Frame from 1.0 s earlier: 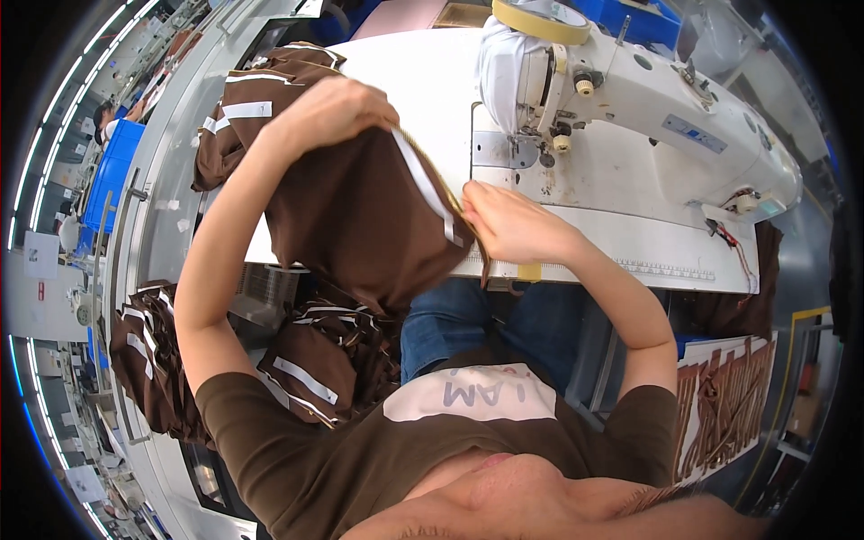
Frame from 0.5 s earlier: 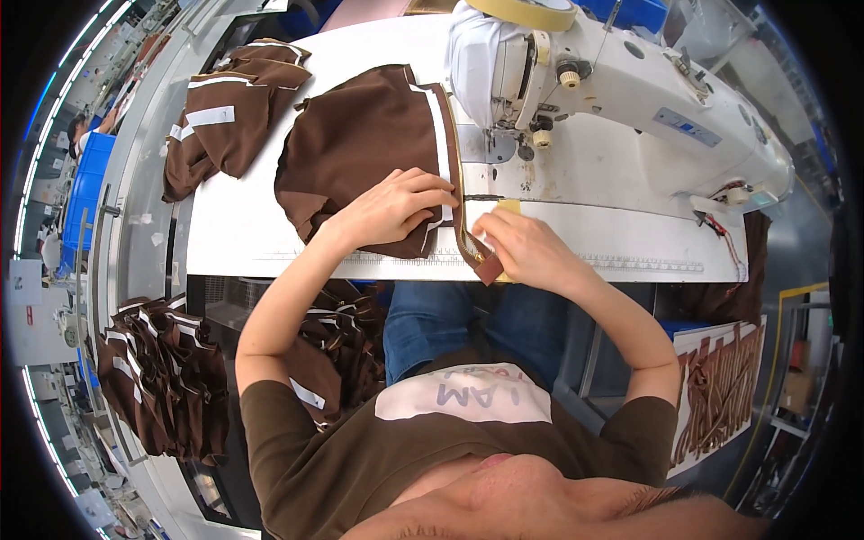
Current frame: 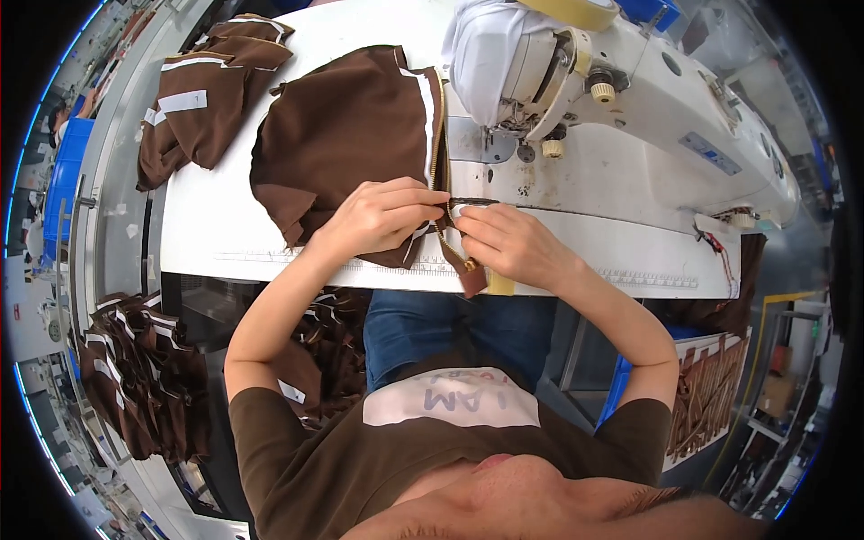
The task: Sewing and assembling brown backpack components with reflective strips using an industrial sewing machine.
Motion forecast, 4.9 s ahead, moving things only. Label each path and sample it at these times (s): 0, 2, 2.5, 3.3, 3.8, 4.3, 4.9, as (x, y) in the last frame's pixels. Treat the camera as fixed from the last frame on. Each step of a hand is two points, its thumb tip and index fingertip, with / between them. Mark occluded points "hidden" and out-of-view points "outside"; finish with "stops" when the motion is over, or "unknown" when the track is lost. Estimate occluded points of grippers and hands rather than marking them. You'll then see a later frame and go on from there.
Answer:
brown zippered fabric pouch with reflective strips: (351, 148) (424, 131) (433, 125) (416, 107) (412, 79) (413, 59) (416, 52)
left hand: (421, 217)/(432, 212) (470, 207)/(472, 199) (469, 203)/(474, 196) (467, 211)/(477, 197) (469, 184)/(478, 172) (459, 163)/(466, 158) (445, 152)/(469, 145)
right hand: (478, 249)/(473, 243) (502, 245)/(493, 231) (499, 245)/(500, 238) (500, 238)/(491, 227) (503, 213)/(496, 200) (508, 191)/(500, 177) (530, 174)/(523, 169)

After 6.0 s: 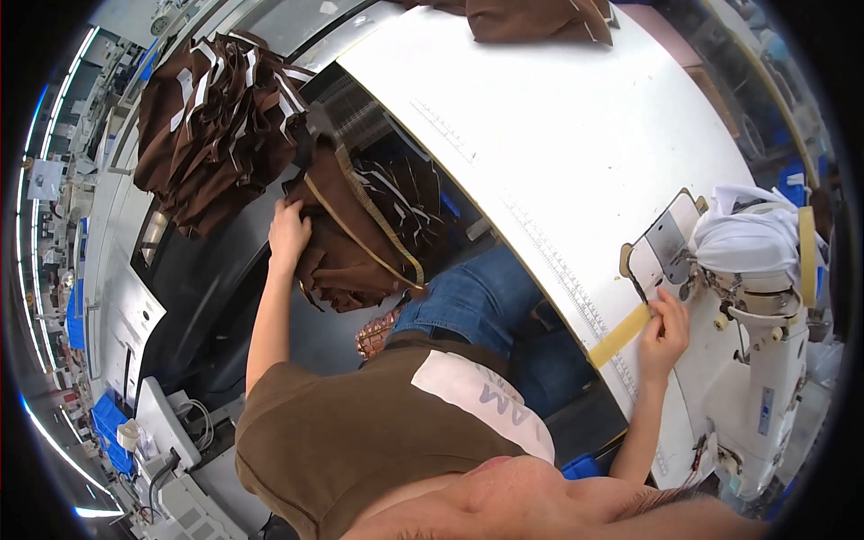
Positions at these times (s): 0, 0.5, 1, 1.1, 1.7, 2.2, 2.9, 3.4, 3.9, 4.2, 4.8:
brown zippered fabric pouch with reflective strips: (354, 232) (393, 248) stops
brown zippered fabric pouch with reflective strips: (537, 16) (537, 16) (593, 38) (600, 181) (586, 304) (608, 329) (616, 368) (613, 256) (660, 261) (660, 302) (630, 290)
left hand: (317, 213)/(308, 196) (409, 210)/(406, 204) (614, 129)/(626, 113) (605, 216)/(637, 181) (626, 236)/(627, 226) (600, 198)/(584, 191) (643, 211)/(633, 220) (671, 30)/(655, 71) unknown
right hand: (663, 316)/(656, 306) (662, 318)/(658, 308) (662, 320)/(661, 311) (657, 299)/(662, 286) (591, 321)/(595, 300) (637, 363)/(638, 320) (648, 245)/(656, 243) (653, 207)/(672, 197) (714, 106)/(713, 93) (706, 157)/(699, 144) (695, 175)/(688, 174)

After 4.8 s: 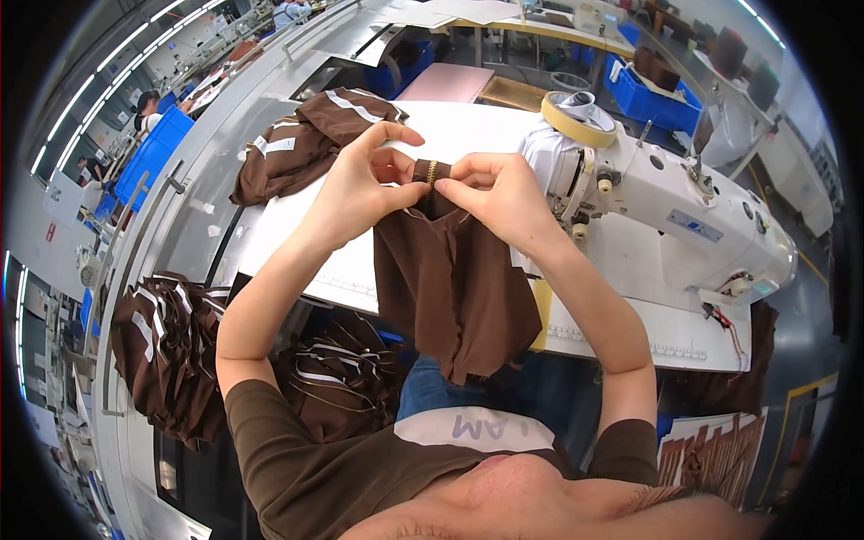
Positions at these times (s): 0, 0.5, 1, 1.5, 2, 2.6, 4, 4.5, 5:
brown zippered fabric pouch with reflective strips: (452, 283) (453, 293) (455, 295) (463, 309) (465, 320) (468, 327) (497, 349) (496, 350) (492, 343)
left hand: (429, 192)/(421, 145) (422, 208)/(407, 169) (423, 209)/(402, 180) (420, 232)/(433, 212) (436, 249)/(434, 230) (446, 270)/(462, 211) (429, 293)/(436, 278) (420, 300)/(432, 284) (433, 291)/(443, 267)
right hand: (445, 184)/(447, 187) (452, 214)/(453, 198) (454, 222)/(456, 212) (458, 230)/(460, 220) (478, 275)/(484, 260) (494, 277)/(506, 273) (477, 305)/(495, 286) (472, 307)/(497, 281) (470, 289)/(489, 266)

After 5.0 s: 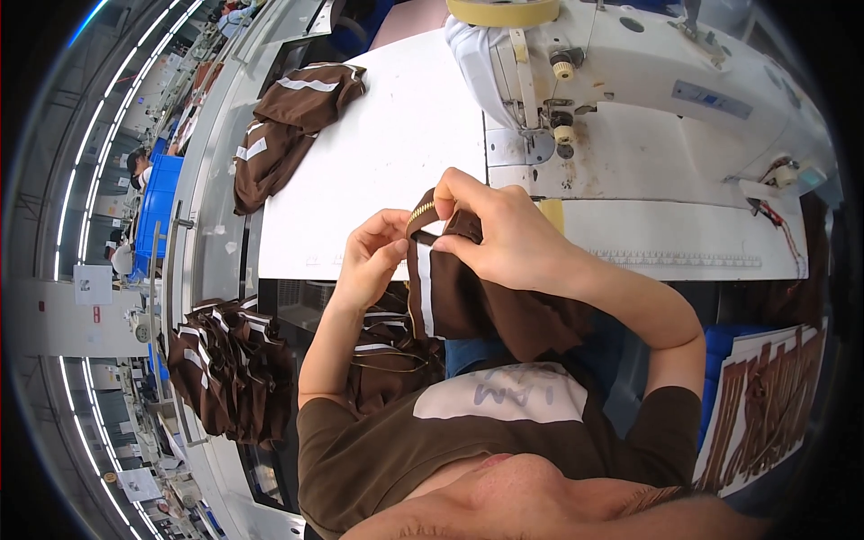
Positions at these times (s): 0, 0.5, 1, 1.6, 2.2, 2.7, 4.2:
brown zippered fabric pouch with reflective strips: (489, 294) (436, 279) (411, 274) (398, 211) (403, 183) (448, 150) (452, 185)
left hand: (415, 250)/(419, 221) (417, 236)/(413, 219) (400, 219)/(397, 207) (425, 136)/(438, 126) (466, 218)/(473, 213) (496, 197)/(525, 171) (508, 288)/(513, 276)
right hand: (442, 244)/(453, 213) (471, 183)/(479, 177) (412, 200)/(425, 191) (536, 239)/(538, 233) (518, 219)/(504, 208) (567, 201)/(560, 194) (535, 294)/(531, 285)

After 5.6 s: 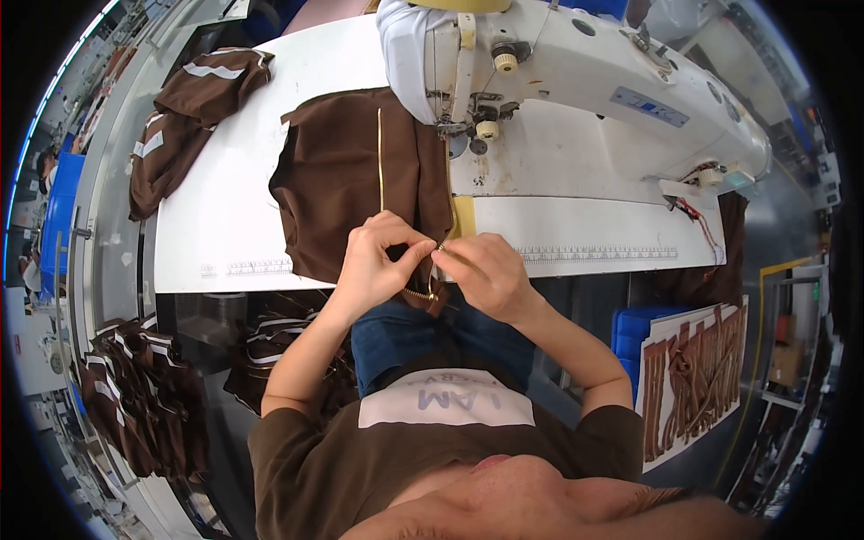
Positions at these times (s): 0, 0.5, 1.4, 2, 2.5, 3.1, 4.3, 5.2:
brown zippered fabric pouch with reflective strips: (362, 182) (364, 182) (362, 180) (354, 172) (362, 192) (360, 187) (353, 134) (346, 113)
left hand: (428, 249)/(428, 245) (414, 231)/(412, 231) (402, 214)/(387, 189) (363, 172)/(367, 172) (426, 275)/(439, 261) (422, 273)/(437, 255) (417, 199)/(431, 187) (425, 173)/(430, 164)
right hand: (455, 265)/(448, 255) (449, 276)/(446, 269) (458, 275)/(450, 263) (461, 271)/(458, 257) (467, 280)/(459, 269) (465, 276)/(457, 262) (464, 214)/(455, 199) (464, 199)/(455, 187)

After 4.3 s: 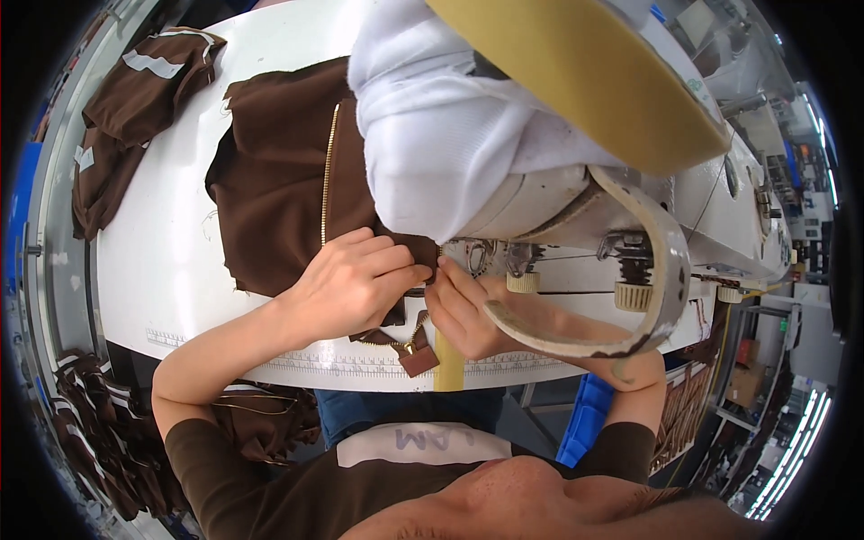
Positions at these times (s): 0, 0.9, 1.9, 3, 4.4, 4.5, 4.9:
brown zippered fabric pouch with reflective strips: (311, 182) (302, 151) (317, 206) (314, 196) (297, 140) stops
left hand: (394, 284)/(413, 270) (407, 252)/(414, 241) (351, 236)/(353, 230) (397, 307)/(416, 291) (402, 237)/(410, 226) (399, 235)/(409, 223) (392, 246)/(414, 230)
right hand: (451, 304)/(442, 287) (452, 282)/(443, 268) (443, 355)/(438, 345) (452, 328)/(440, 314) (455, 273)/(442, 255) stops

